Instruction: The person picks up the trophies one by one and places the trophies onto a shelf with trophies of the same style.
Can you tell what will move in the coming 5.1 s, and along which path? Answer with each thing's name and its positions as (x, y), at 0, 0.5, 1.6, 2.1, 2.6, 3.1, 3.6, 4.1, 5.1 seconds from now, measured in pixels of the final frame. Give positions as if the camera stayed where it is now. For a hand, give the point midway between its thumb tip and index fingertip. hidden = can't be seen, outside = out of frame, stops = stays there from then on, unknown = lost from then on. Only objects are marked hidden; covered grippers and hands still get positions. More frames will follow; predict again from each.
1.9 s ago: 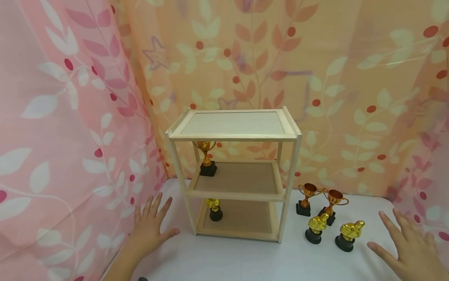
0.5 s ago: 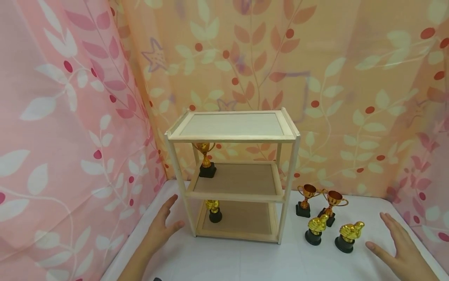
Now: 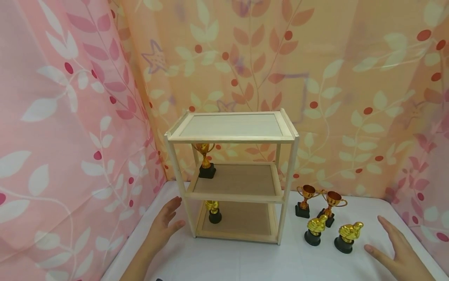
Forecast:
gold thumbs-up trophy: (347, 237) (347, 237) (347, 237) (347, 237) (347, 237) (347, 237) (347, 239) (346, 240) (356, 234)
left hand: (180, 210) (184, 211) (188, 213) stops
right hand: (373, 231) (371, 232) (363, 236) (361, 238) (360, 240) (355, 242) (352, 244) (349, 246) (360, 239)

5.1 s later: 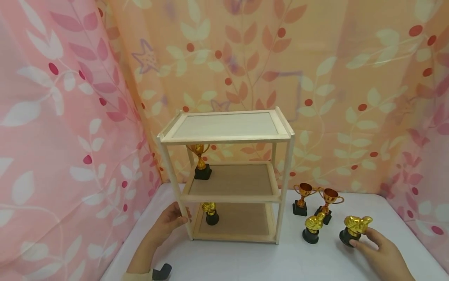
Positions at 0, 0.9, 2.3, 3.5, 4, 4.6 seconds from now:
gold thumbs-up trophy: (354, 231) (338, 220) (305, 219) (267, 230) (253, 232) (241, 227)
right hand: (358, 236) (341, 225) (307, 226) (267, 235) (253, 237) (241, 231)

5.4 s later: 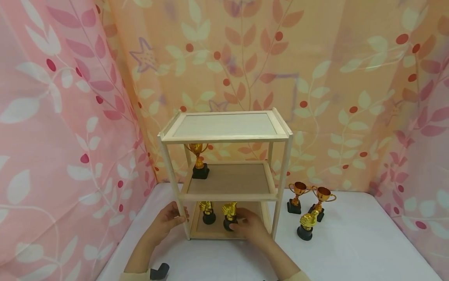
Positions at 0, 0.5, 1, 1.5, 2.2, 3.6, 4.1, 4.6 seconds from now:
right hand: (230, 219) (229, 215) (227, 213) (227, 212) (227, 213) (236, 221) (242, 234) (263, 236)

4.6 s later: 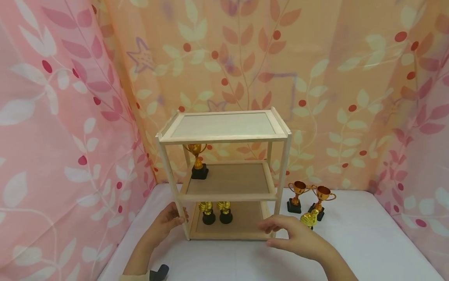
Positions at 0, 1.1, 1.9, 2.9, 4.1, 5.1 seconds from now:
gold thumbs-up trophy: (308, 220) (308, 220) (308, 220) (307, 225) (302, 215) (309, 195)
right hand: (263, 236) (311, 205) (312, 214) (309, 228) (303, 219) (309, 201)

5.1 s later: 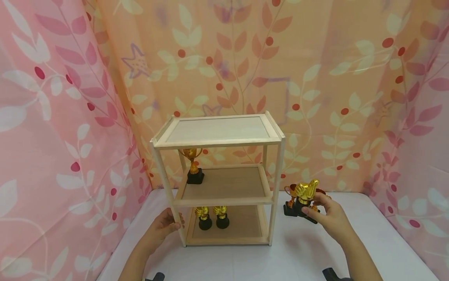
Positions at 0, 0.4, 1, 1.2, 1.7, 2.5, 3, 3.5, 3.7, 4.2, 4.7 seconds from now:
gold thumbs-up trophy: (304, 198) (304, 198) (293, 202) (287, 206) (271, 216) (252, 226) (246, 231) (243, 231) (243, 225) (240, 219) (238, 217)
right hand: (305, 204) (304, 203) (294, 209) (288, 213) (272, 222) (254, 232) (247, 236) (243, 234) (243, 229) (241, 221) (239, 218)

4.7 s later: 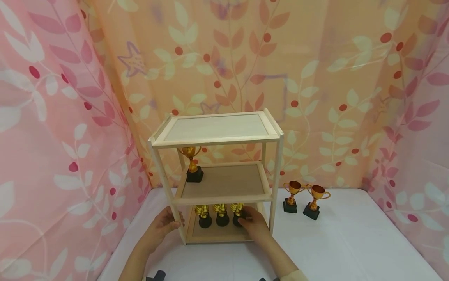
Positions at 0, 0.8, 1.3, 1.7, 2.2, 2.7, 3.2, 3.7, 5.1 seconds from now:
right hand: (239, 215) (240, 214) (240, 215) (242, 219) (239, 228) (239, 238) (258, 232) (277, 218) (317, 192)

